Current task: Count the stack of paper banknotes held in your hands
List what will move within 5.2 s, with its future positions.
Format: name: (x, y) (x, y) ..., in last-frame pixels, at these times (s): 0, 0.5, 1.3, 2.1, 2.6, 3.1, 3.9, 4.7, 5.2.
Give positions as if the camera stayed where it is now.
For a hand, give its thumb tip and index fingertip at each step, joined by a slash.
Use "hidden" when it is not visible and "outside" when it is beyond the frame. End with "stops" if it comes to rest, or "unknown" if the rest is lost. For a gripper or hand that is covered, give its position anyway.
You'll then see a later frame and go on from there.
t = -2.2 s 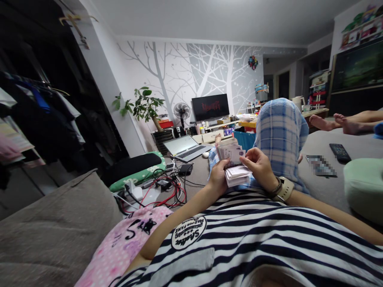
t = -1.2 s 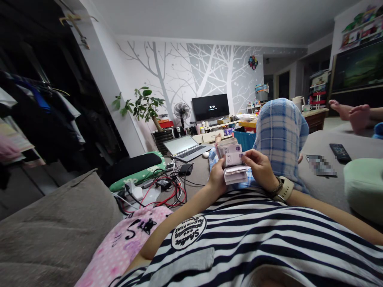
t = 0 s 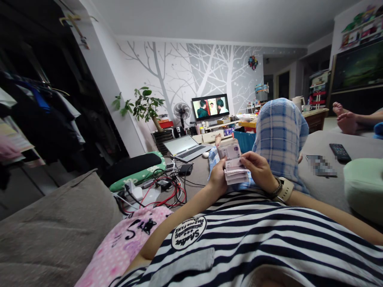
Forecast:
right hand: (239, 159)/(240, 164) (241, 158)/(241, 166) (238, 155)/(249, 163) (239, 155)/(246, 160) (239, 157)/(244, 163) (240, 157)/(244, 165) (236, 158)/(245, 160) (238, 158)/(241, 163) (243, 153)/(241, 164)

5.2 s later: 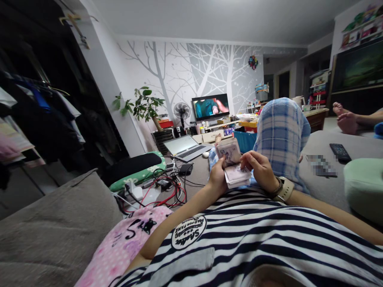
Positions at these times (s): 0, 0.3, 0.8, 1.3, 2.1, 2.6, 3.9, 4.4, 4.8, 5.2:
right hand: (243, 153)/(241, 163) (236, 160)/(244, 161) (238, 157)/(245, 163) (237, 158)/(241, 163) (237, 159)/(241, 164) (237, 159)/(241, 163) (238, 159)/(241, 164) (236, 161)/(245, 161) (238, 157)/(247, 164) (238, 155)/(245, 163)

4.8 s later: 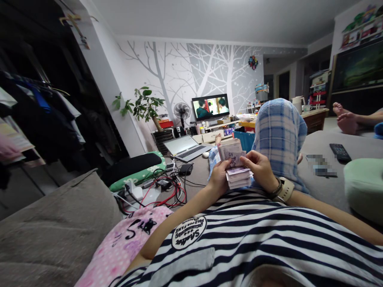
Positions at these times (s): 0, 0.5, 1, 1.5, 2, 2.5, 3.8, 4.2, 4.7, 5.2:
left hand: (232, 158)/(234, 157) (232, 156)/(237, 154) (232, 154)/(237, 154) (230, 153)/(237, 151) (228, 154)/(237, 152) (230, 153)/(238, 152) (228, 150)/(236, 150) (228, 150)/(236, 150) (228, 152)/(236, 151) (227, 156)/(235, 152)

